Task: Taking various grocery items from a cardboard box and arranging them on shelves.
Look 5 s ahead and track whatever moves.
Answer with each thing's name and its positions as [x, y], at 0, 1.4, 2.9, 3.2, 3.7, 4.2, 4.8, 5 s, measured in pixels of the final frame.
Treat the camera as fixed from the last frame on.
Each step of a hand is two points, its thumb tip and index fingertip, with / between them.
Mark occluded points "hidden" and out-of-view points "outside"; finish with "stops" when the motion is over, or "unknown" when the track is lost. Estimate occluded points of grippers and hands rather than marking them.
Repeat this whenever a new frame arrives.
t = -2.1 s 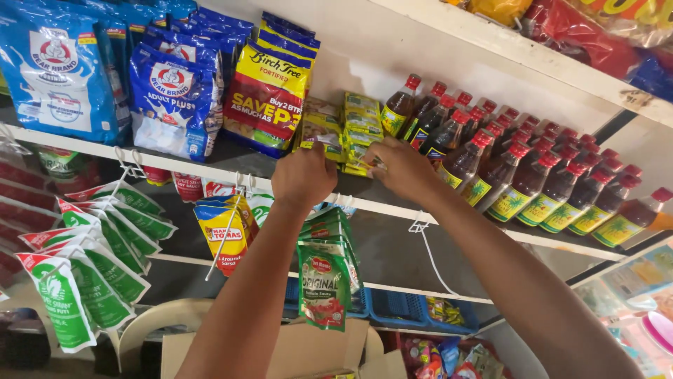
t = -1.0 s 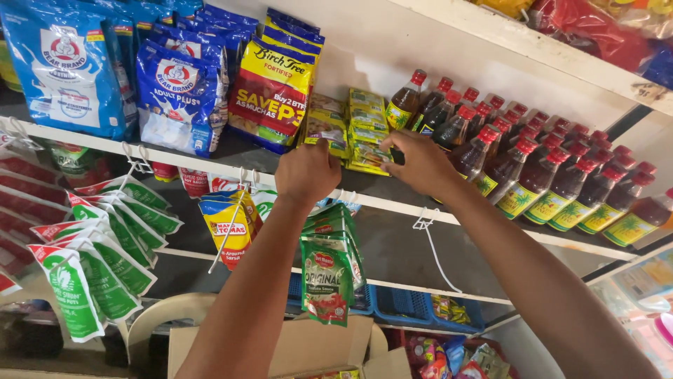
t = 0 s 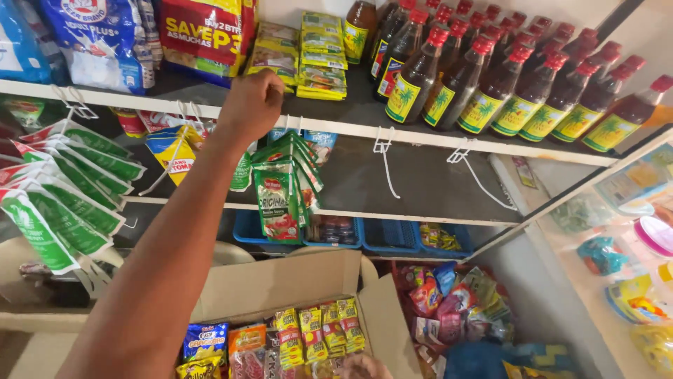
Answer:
yellow Magic Sarap sachet bundle: [288, 337] [290, 328] [313, 357] [283, 364] [282, 344] [275, 350] [266, 334] [310, 294]
left hand: [272, 90]/[275, 86] [294, 339]/[297, 347] outside [276, 343]/[290, 342] [271, 333]/[285, 322] [260, 329]/[257, 298] [223, 282]/[238, 251] [218, 231]/[246, 211]
right hand: [358, 364]/[350, 363] outside [315, 365]/[315, 356] outside/[294, 359] [291, 372]/[296, 340] [296, 376]/[293, 345] outside [367, 369]/[378, 309]

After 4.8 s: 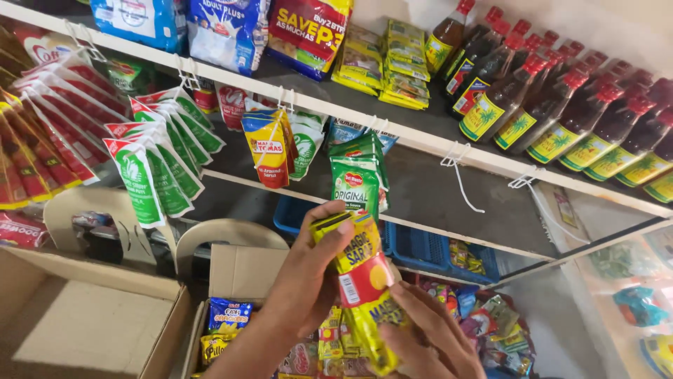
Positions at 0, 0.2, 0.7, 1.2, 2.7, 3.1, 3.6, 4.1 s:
yellow Magic Sarap sachet bundle: [364, 284] [419, 253] [436, 91] [380, 6] [363, 25] stops
left hand: [345, 227]/[346, 207] [360, 178]/[375, 169] [356, 67]/[356, 49] [356, 77]/[356, 64] [356, 64]/[355, 54] [355, 75]/[359, 67] [333, 310]/[337, 306] [320, 368]/[320, 362]
right hand: [377, 356]/[388, 323] [480, 321]/[496, 271] [521, 80]/[508, 64] outside [381, 50]/[383, 28] [399, 222]/[396, 203] [398, 326]/[396, 321] [357, 374]/[359, 369]

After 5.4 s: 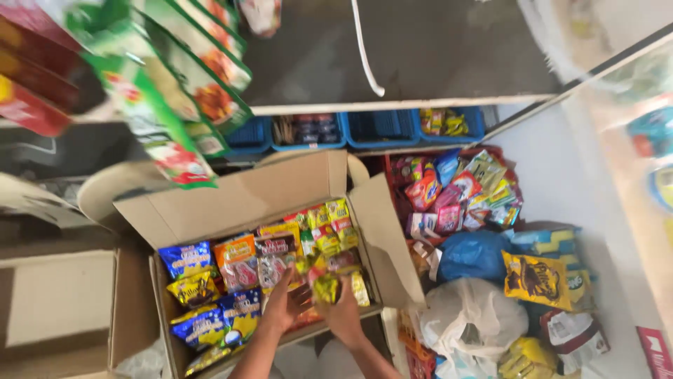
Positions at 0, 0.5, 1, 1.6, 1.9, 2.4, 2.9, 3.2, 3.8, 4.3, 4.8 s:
yellow Magic Sarap sachet bundle: [318, 276] [296, 297] [315, 369] [319, 155] outside outside outside outside outside hidden hidden
left hand: [291, 270]/[300, 275] [269, 262]/[284, 251] [197, 350]/[206, 341] outside outside outside outside outside outside outside [334, 284]/[328, 281]
right hand: [318, 298]/[335, 275] [291, 349]/[298, 299] outside/[349, 349] unknown

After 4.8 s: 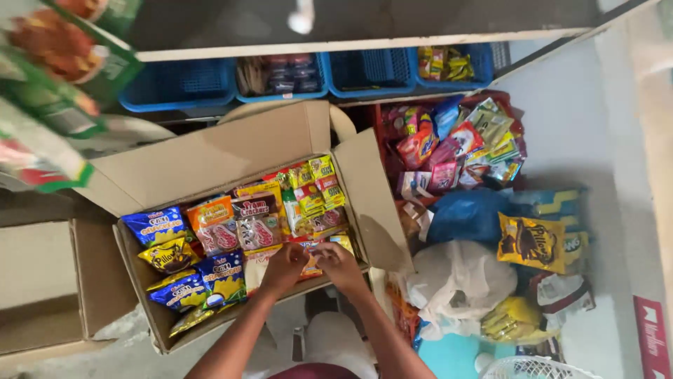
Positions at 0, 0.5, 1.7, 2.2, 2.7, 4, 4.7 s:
yellow Magic Sarap sachet bundle: [306, 191] [288, 198] [295, 257] [270, 256] [260, 262] hidden hidden
left hand: [306, 255]/[300, 251] [305, 211]/[289, 215] [264, 256]/[279, 263] [257, 240]/[274, 249] [203, 251]/[224, 232] unknown
right hand: [318, 257]/[316, 247] [324, 270]/[320, 266] [305, 281]/[314, 262] [254, 321]/[283, 268] [272, 308]/[275, 269] unknown

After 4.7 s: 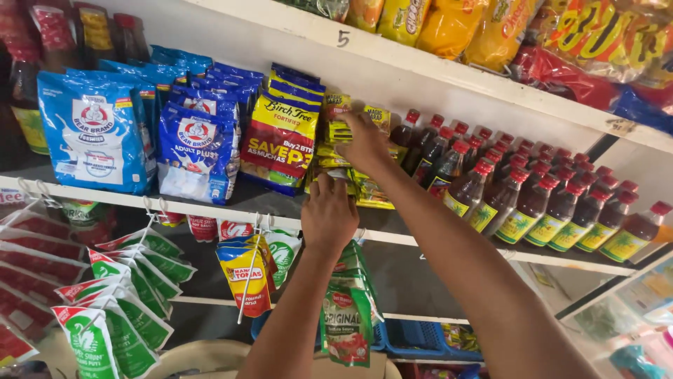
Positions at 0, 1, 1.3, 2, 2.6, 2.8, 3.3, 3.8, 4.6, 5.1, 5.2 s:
yellow Magic Sarap sachet bundle: [339, 119] [351, 131] stops
yellow Magic Sarap sachet bundle: outside outside outside outside outside outside outside outside outside [485, 297] [476, 247]
left hand: [349, 198]/[339, 188] [347, 195]/[344, 183] [358, 206]/[360, 194] outside outside outside outside outside outside [369, 196]/[357, 195] [358, 196]/[354, 193]
right hand: [336, 149]/[338, 117] [364, 155]/[371, 119] [453, 305]/[453, 272] outside outside outside outside outside outside [561, 340]/[528, 267] [539, 280]/[520, 217]

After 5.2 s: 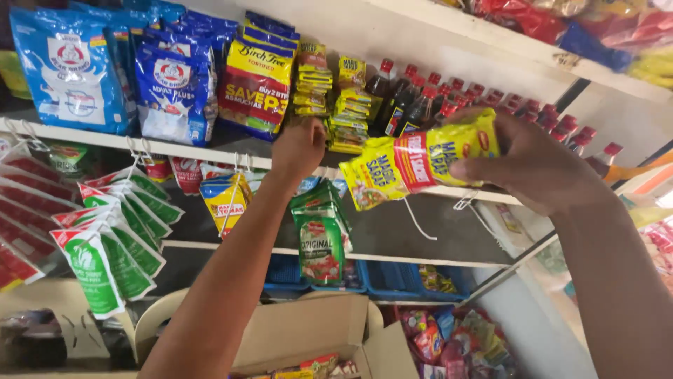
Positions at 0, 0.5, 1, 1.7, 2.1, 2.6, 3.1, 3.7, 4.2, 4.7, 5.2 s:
yellow Magic Sarap sachet bundle: [416, 161] [373, 50] [349, 75] [342, 69] [342, 70] [343, 67] [343, 74] hidden hidden hidden hidden
brown prawn crackers packet: outside outside outside outside outside outside outside outside outside outside [360, 358]
left hand: [322, 133]/[320, 131] [325, 148]/[315, 151] [324, 147]/[313, 151] [321, 145]/[313, 150] [321, 145]/[313, 150] [321, 149]/[314, 153] [318, 156]/[311, 158] [326, 236]/[324, 233] outside outside outside
right hand: [455, 172]/[446, 127] [374, 68]/[387, 32] [346, 110]/[343, 69] [346, 71]/[341, 82] [351, 62]/[344, 69] [343, 97]/[336, 75] [357, 102]/[352, 74] [448, 309]/[443, 301] outside outside [369, 371]/outside

